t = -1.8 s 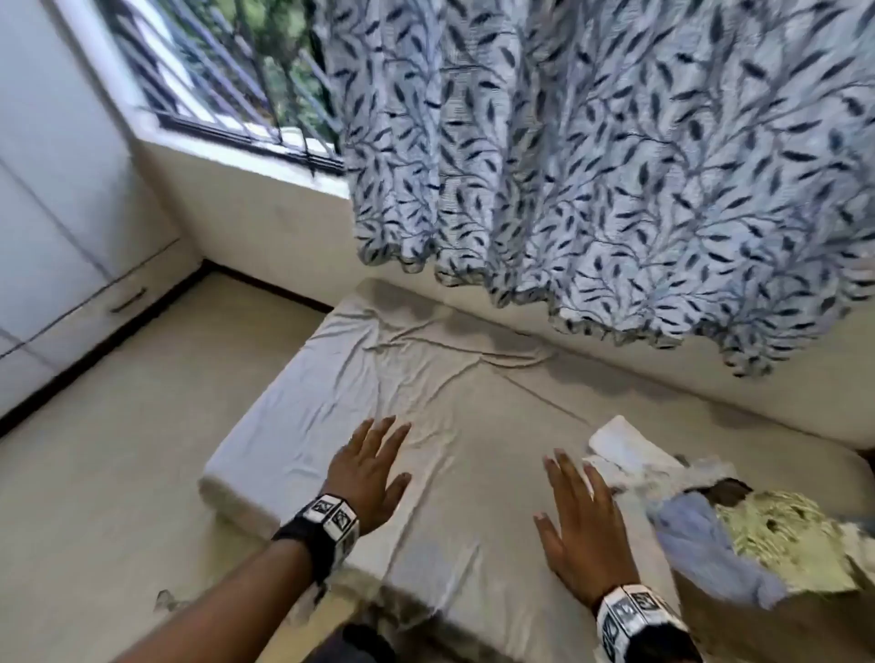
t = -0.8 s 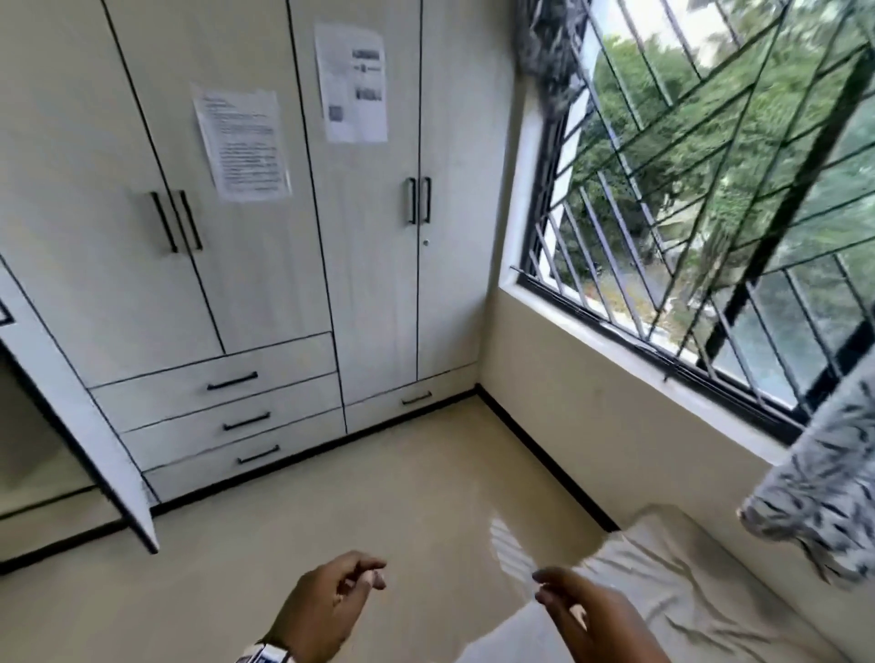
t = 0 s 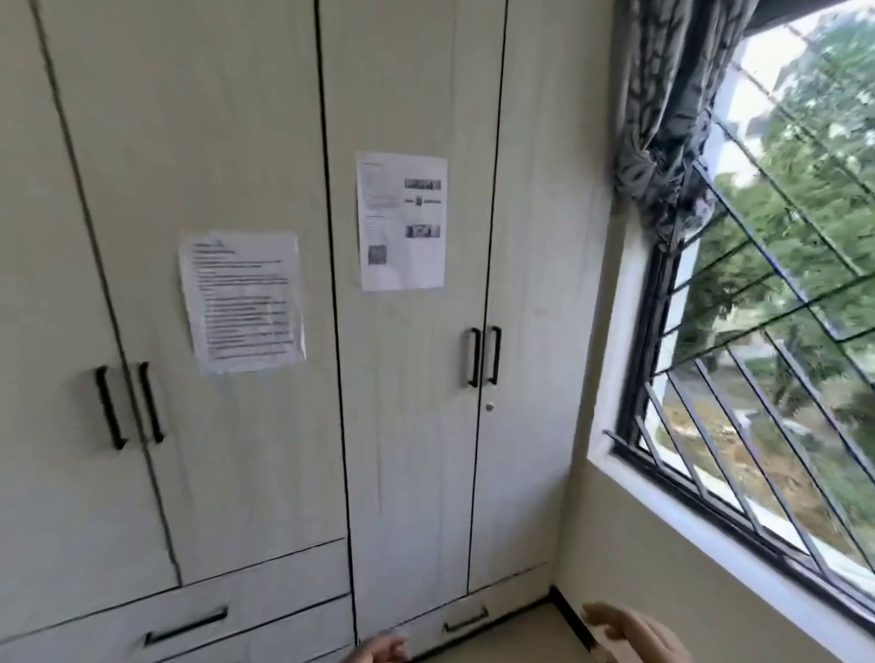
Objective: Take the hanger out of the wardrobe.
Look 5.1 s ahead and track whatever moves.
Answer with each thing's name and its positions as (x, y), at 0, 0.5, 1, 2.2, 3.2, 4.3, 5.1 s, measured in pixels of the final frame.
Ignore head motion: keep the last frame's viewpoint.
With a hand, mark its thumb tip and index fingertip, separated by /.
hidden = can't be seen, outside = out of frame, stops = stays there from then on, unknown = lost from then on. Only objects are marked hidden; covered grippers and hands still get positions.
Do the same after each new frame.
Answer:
wardrobe door with QR code sheet: (414, 321) (414, 321) (402, 307) hidden (311, 139) stops
plain wardrobe door: (543, 314) (543, 314) (546, 266) hidden (633, 214) stops
bunch of blue hangers: hidden hidden hidden (490, 115) (490, 115) (464, 109) (430, 98)
left hand: outside (444, 419)/(441, 391) (486, 358)/(475, 343) unknown
right hand: (589, 653)/(570, 645) (528, 409)/(526, 391) (497, 355)/(497, 345) unknown

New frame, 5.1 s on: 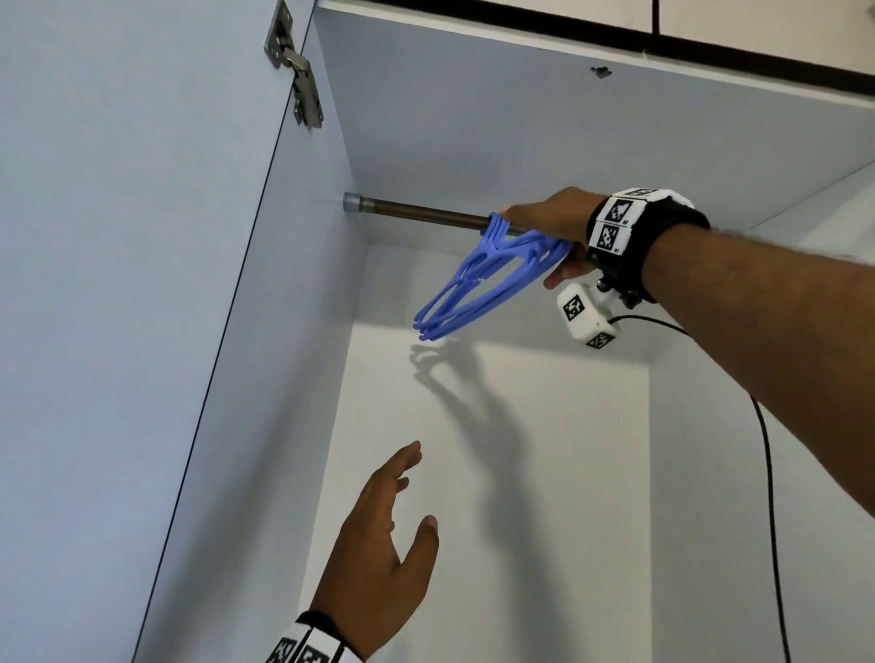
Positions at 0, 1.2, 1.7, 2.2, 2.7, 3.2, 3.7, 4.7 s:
bunch of blue hangers: (495, 273) (517, 260) (590, 499) hidden hidden hidden hidden hidden
left hand: (427, 522)/(417, 449) (421, 529)/(410, 454) outside/(404, 537) unknown
right hand: (503, 221)/(531, 242) (561, 259)/(555, 255) (728, 604)/(690, 552) unknown

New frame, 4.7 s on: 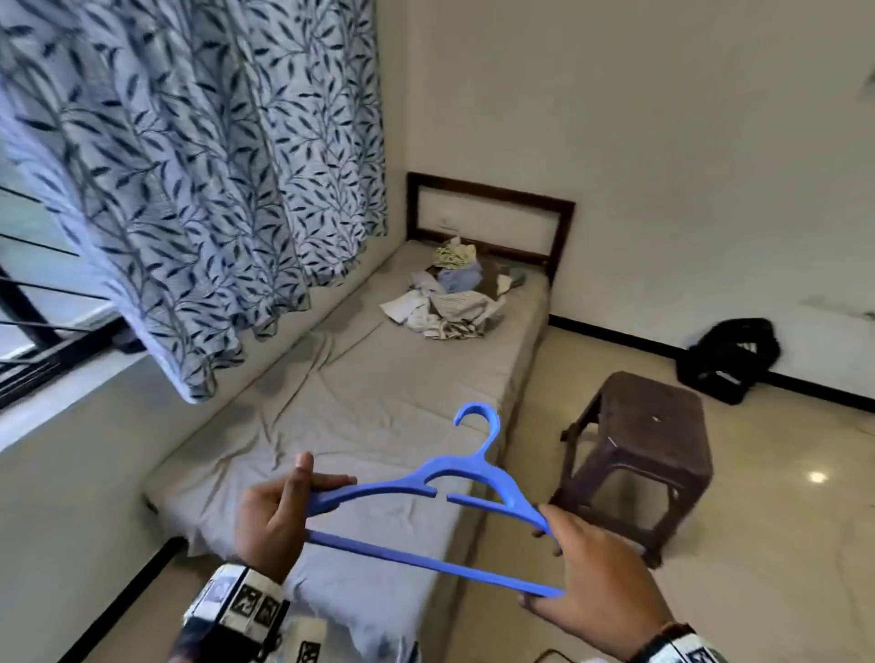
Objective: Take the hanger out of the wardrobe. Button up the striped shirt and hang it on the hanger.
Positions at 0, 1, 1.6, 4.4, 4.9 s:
bunch of blue hangers: (451, 499) (467, 397) (505, 309) hidden (380, 489)
single blue hanger: hidden hidden hidden (432, 373) (437, 340)
grey and white striped shirt: (458, 308) (458, 308) (458, 308) (452, 306) (469, 262)
left hand: (302, 456)/(346, 479) (373, 361)/(391, 371) (480, 246)/(468, 263) (455, 392)/(459, 388) (468, 364)/(468, 360)
right hand: (522, 616)/(531, 521) (530, 448)/(531, 397) (575, 322)/(560, 305) (466, 302)/(467, 301) (445, 225)/(442, 225)

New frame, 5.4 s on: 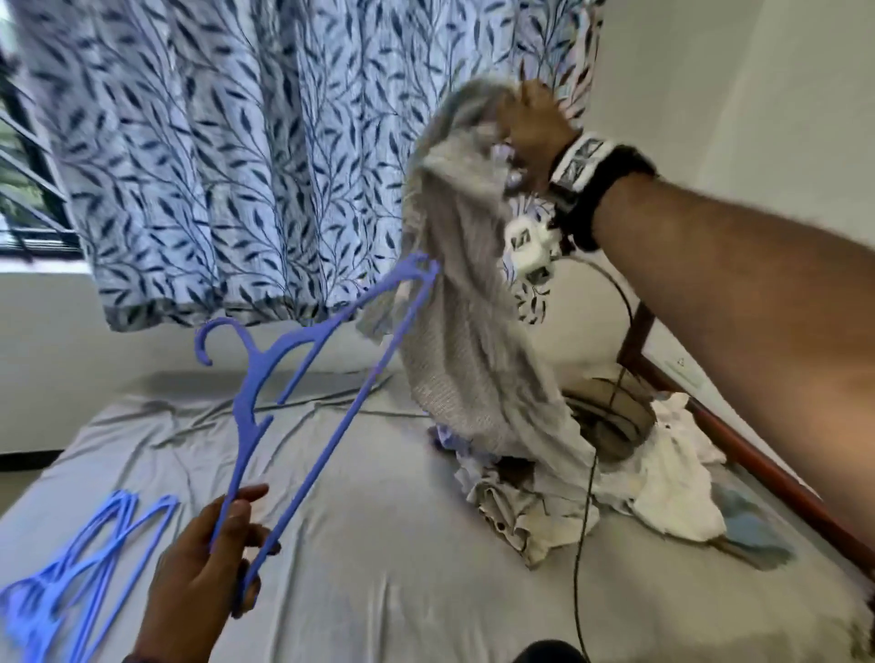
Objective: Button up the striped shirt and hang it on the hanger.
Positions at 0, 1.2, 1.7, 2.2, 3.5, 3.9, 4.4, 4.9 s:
single blue hanger: (294, 390) (449, 456) (530, 481) (619, 508) (487, 394) (485, 399) (460, 404) (458, 364)
grey and white striped shirt: (472, 314) (448, 619) (460, 565) (443, 517) (299, 465) (303, 480) (304, 522) (297, 378)
left hand: (242, 500)/(267, 492) (283, 501)/(317, 521) (486, 618)/(449, 629) (388, 401)/(390, 403) (310, 221)/(292, 211) (335, 250)/(313, 248) (376, 294)/(357, 308) (418, 467)/(407, 436)
right hand: (490, 96)/(501, 98) (501, 451)/(514, 446) unknown

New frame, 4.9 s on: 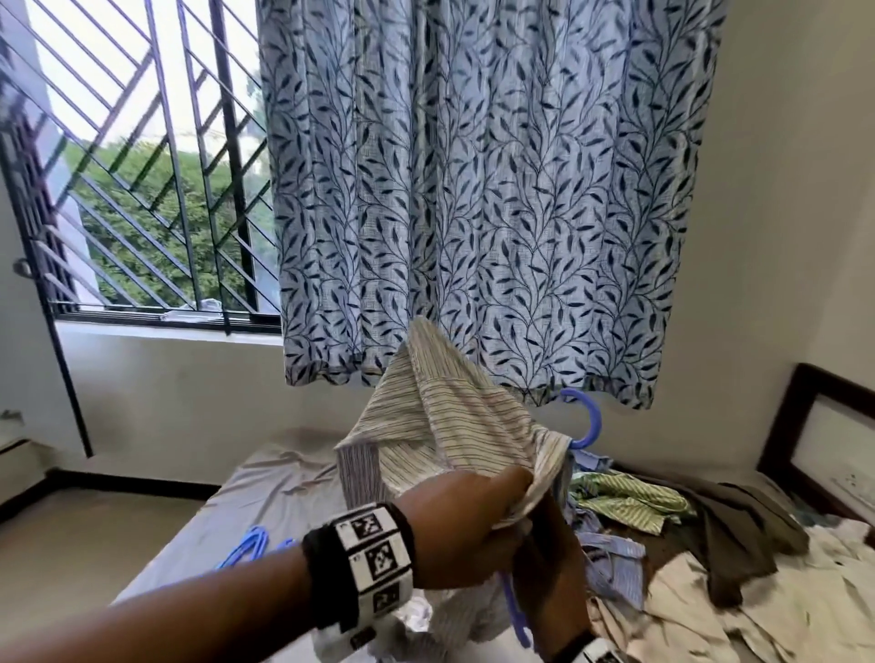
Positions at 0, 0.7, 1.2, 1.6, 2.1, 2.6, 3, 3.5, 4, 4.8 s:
single blue hanger: (563, 444) (505, 467) (474, 385) (474, 345) (516, 292) (501, 415) (484, 482) (492, 490) stops
grey and white striped shirt: (444, 437) (392, 532) (435, 503) (441, 518) (465, 501) (477, 561) (476, 596) (486, 612) (494, 587) (496, 592)
left hand: (530, 527)/(520, 498) (456, 406)/(427, 385) (422, 365)/(379, 360) (432, 347)/(379, 369) (455, 344)/(427, 297) outside outside outside outside outside
right hand: (508, 532)/(509, 501) (504, 507)/(502, 499) (563, 377)/(572, 387) (564, 413)/(579, 420) (549, 344)/(541, 328) (514, 434)/(517, 436) (509, 482)/(513, 472) outside outside outside

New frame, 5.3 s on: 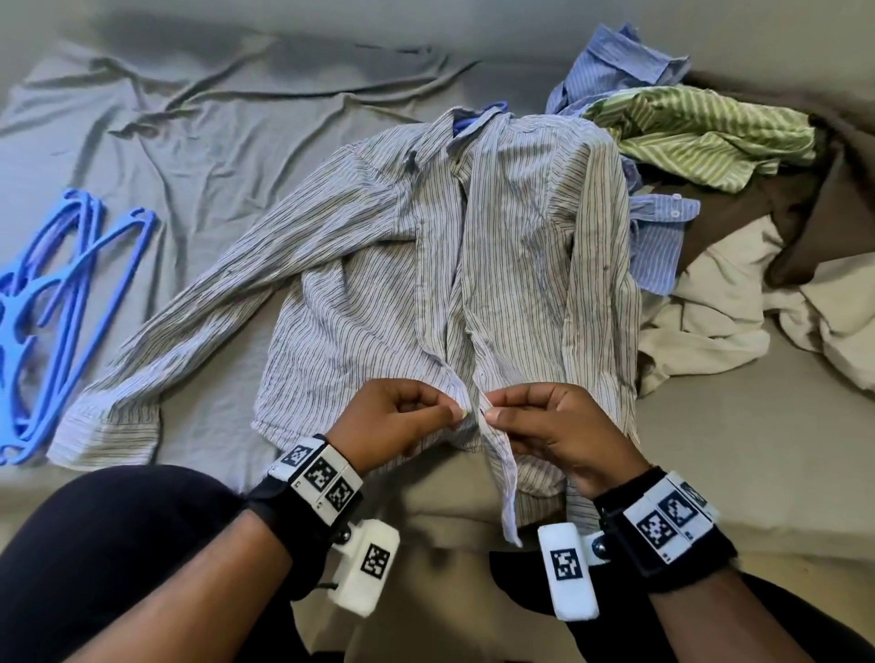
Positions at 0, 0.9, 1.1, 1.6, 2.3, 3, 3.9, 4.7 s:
left hand: (455, 410)/(451, 413) (447, 412)/(449, 419) (449, 413)/(450, 423) (449, 412)/(453, 418) (446, 413)/(449, 415) (447, 494)/(433, 502) (450, 424)/(455, 415) (468, 402)/(459, 409)
right hand: (491, 420)/(488, 404) (472, 420)/(472, 406) (471, 419)/(468, 405) (462, 429)/(461, 407) (463, 416)/(468, 421) (455, 443)/(463, 432) (467, 424)/(492, 437) (474, 402)/(484, 407)

